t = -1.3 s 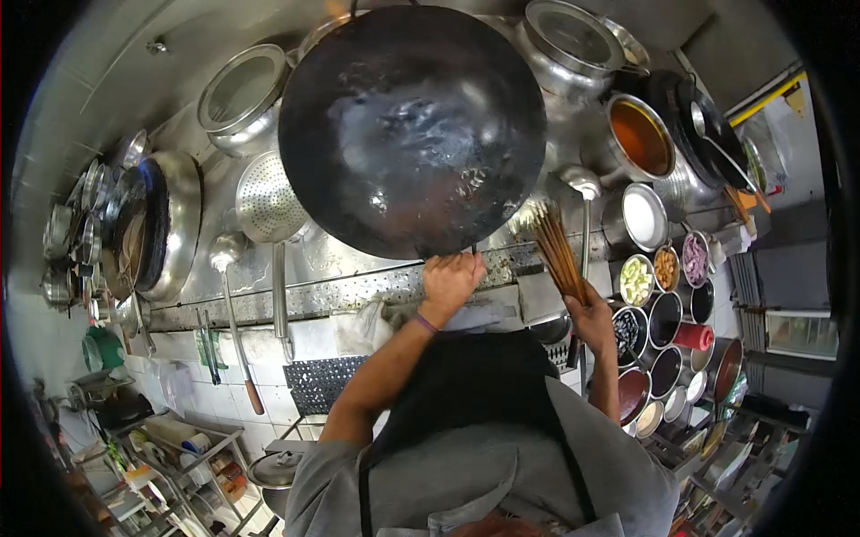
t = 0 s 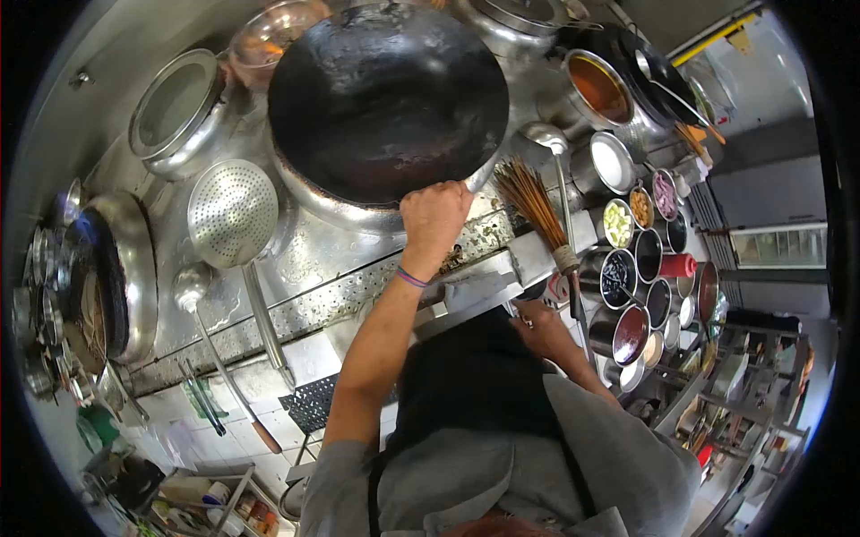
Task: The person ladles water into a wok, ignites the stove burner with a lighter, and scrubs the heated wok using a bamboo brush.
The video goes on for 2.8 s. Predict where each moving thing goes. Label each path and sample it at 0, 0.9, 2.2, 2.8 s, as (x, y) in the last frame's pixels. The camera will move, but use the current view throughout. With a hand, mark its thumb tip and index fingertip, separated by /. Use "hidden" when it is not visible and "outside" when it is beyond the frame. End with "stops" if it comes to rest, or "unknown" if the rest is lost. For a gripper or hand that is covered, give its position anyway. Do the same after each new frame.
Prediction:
large black wok: (388, 105) (437, 100) (417, 106) (405, 109)
left hand: (466, 186)/(451, 202) (357, 194)/(376, 187) (475, 208)/(465, 196) (413, 405)/(406, 400)
right hand: (515, 322)/(517, 304) (499, 298)/(499, 287) (488, 282)/(490, 279) (487, 282)/(488, 282)

